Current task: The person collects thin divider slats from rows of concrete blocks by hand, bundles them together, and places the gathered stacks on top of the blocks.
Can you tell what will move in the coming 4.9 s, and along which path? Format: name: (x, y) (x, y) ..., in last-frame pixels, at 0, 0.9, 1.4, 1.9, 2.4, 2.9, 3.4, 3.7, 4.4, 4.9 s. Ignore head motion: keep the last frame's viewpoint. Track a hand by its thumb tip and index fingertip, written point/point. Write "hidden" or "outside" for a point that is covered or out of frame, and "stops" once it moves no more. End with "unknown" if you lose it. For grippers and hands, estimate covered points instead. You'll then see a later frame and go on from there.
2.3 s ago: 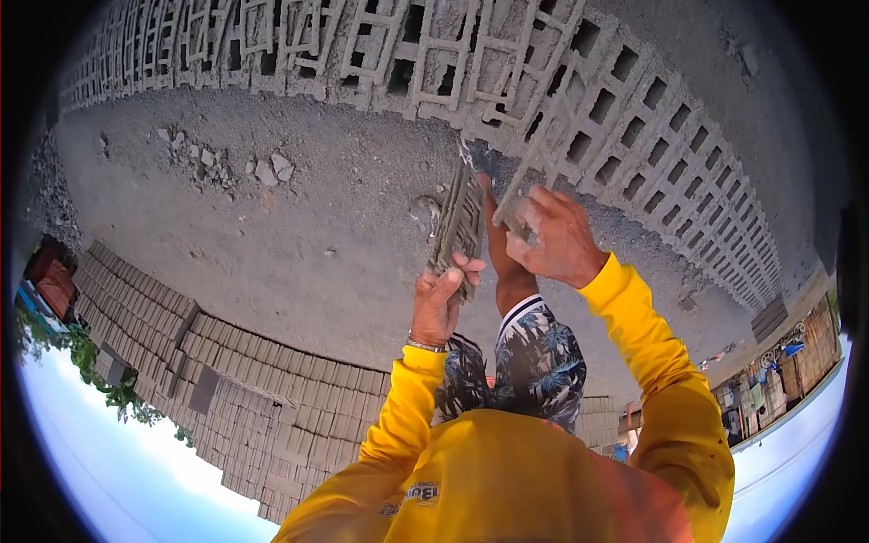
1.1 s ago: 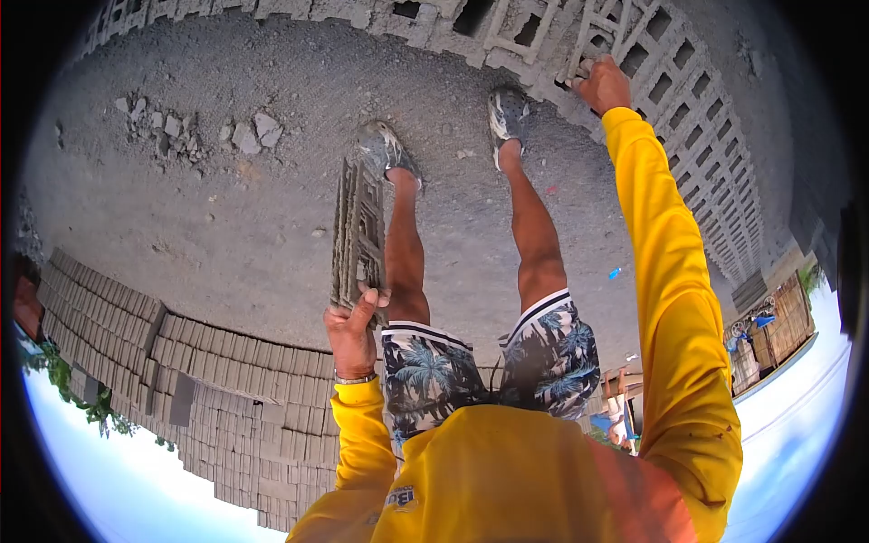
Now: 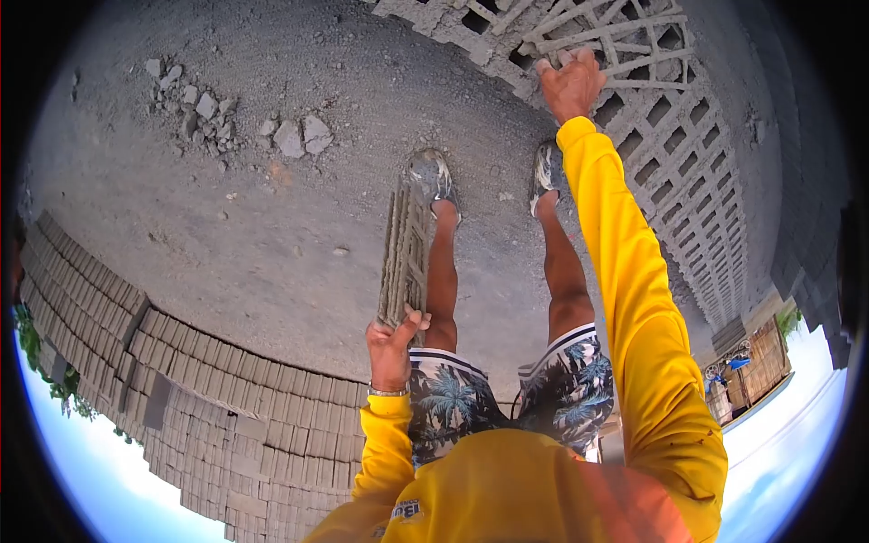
bundle of grey divider slats: (405, 255) (367, 266) (356, 325) (253, 422) (512, 381) (226, 412) (477, 353) (280, 361) (464, 353) (416, 350)
bundle of grey divider slats: (611, 41) outside (634, 256) (722, 368) (541, 328) (713, 378) (522, 303) (658, 339) (532, 340) (452, 365)
left hand: (416, 315)/(414, 311) (370, 323)/(370, 315) (346, 382)/(348, 373) (236, 455)/(237, 448) (518, 408)/(512, 387) (209, 437)/(210, 433) (499, 380)/(490, 359) (255, 418)/(252, 406) (488, 376)/(486, 357) (435, 406)/(433, 371)
right hand: (539, 62)/(558, 56) outside/(597, 1) (702, 311)/(695, 292) (725, 381)/(727, 374) (527, 400)/(534, 377) (721, 395)/(720, 382) (514, 369)/(518, 347) (683, 373)/(680, 364) (500, 405)/(505, 378) (440, 395)/(447, 382)

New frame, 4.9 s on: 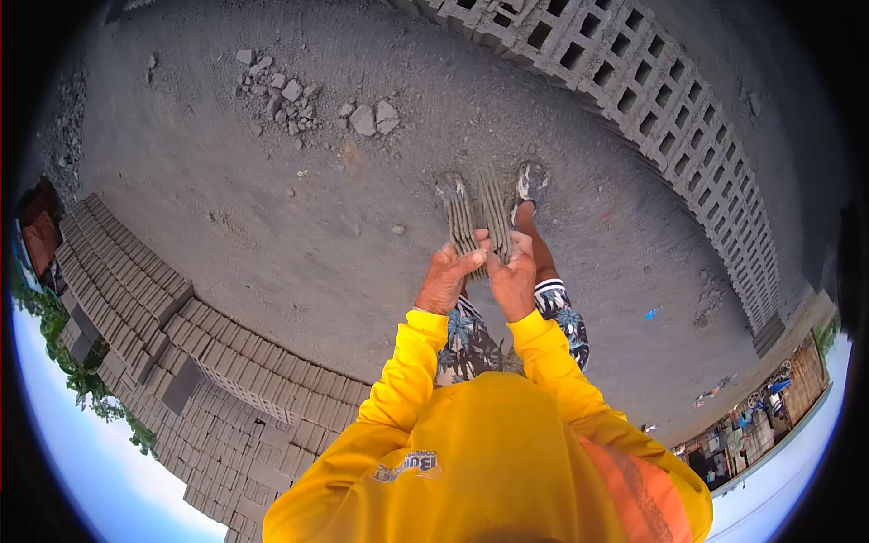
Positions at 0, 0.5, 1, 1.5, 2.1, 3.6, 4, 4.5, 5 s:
bundle of grey divider slats: (464, 228) (487, 200) (545, 158) (602, 118) (594, 54) outside stops
bundle of grey divider slats: hidden hidden hidden hidden hidden outside outside (262, 26) (254, 57)
left hand: (481, 254)/(479, 236) (512, 226)/(502, 218) (629, 158)/(604, 157) (677, 92)/(648, 88) (573, 92)/(565, 88) outside unknown
right hand: (486, 249)/(492, 242) (541, 229)/(525, 204) (518, 162)/(507, 164) (561, 105)/(550, 107) (602, 29)/(606, 26) outside outside outside outside

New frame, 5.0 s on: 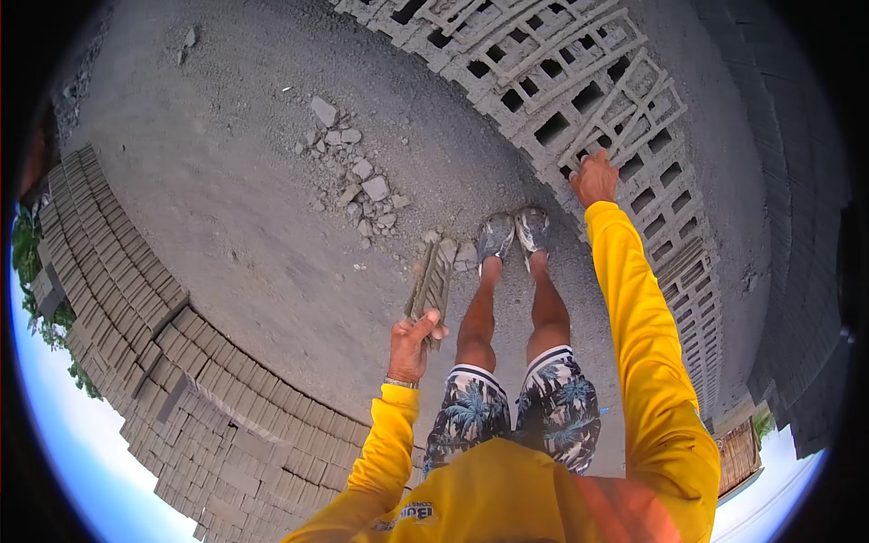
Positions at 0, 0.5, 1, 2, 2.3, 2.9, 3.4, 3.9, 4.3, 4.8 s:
bundle of grey divider slats: (432, 285) (418, 250) (344, 203) (267, 140) (318, 161) (358, 179) (345, 180) (331, 205) (329, 192) (306, 181)
bundle of grey divider slats: hidden hidden hidden (524, 14) (524, 14) outside outside outside outside hidden
left hand: (431, 315)/(437, 319) (409, 287)/(419, 291) (345, 246)/(350, 254) (254, 193)/(294, 179) (315, 204)/(318, 199) (357, 218)/(360, 219) (347, 220)/(351, 217) (336, 239)/(340, 239) (333, 228)/(336, 223) (285, 231)/(290, 224)
right hand: (575, 174)/(587, 163) (586, 175)/(594, 157) (601, 166)/(614, 159) (245, 225)/(267, 177) (476, 104)/(487, 98) (505, 77)/(524, 78) (463, 42)/(481, 34) (442, 34)/(458, 24) (444, 30)/(470, 18) (774, 115)/(754, 105)

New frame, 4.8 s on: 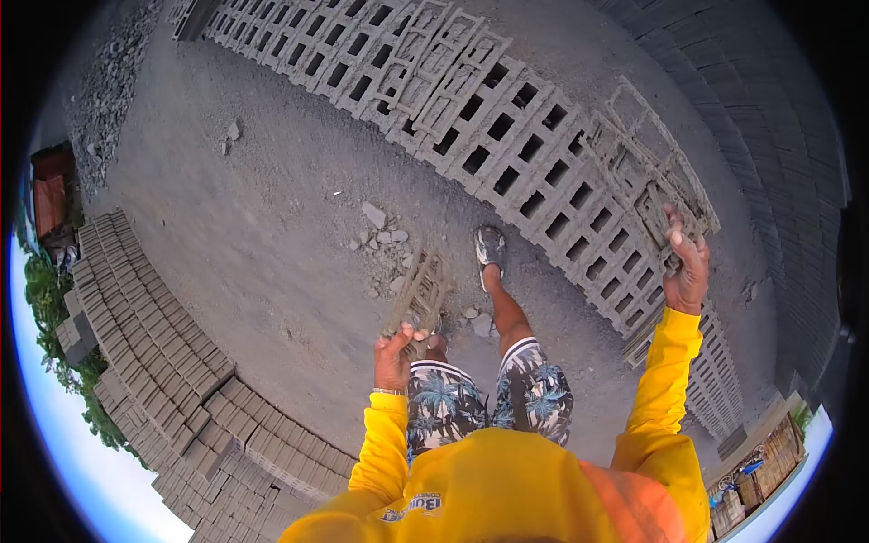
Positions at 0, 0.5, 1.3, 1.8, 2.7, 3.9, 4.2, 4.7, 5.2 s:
bundle of grey divider slats: (417, 299) (390, 369) (370, 418) (397, 415) (386, 403) (463, 437) (501, 439) (590, 422) (642, 415)
bundle of grey divider slats: (649, 170) (575, 424) (656, 474) (623, 469) (570, 465) (485, 476) hidden hidden hidden
left hand: (408, 330)/(409, 325) (368, 388)/(371, 386) (398, 412)/(395, 409) (371, 442)/(368, 433) (364, 424)/(361, 418) (471, 454)/(473, 444) (509, 460)/(509, 450) (620, 462)/(612, 450) (670, 460)/(667, 440)
right hand: (676, 237)/(670, 226) (621, 394)/(615, 390) (641, 431)/(644, 430) (647, 463)/(646, 461) (600, 455)/(602, 451) (473, 450)/(482, 441) (497, 461)/(507, 442) (576, 404)/(570, 397) (608, 394)/(604, 388)

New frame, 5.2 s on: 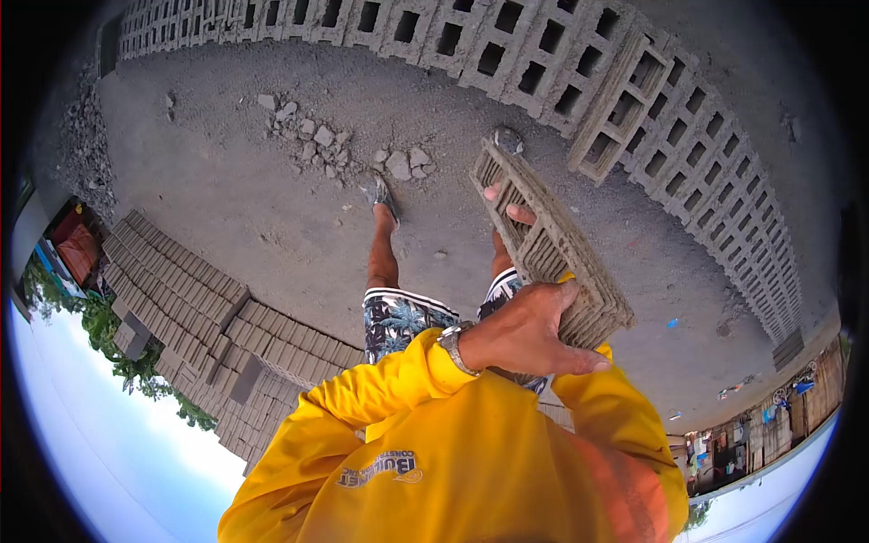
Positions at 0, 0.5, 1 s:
bundle of grey divider slats: (550, 244) (590, 222) (632, 125)
left hand: (594, 367)/(595, 307) (595, 325)/(574, 250) (597, 198)/(585, 188)
right hand: (504, 211)/(496, 202) (614, 179)/(610, 173) (650, 109)/(651, 104)

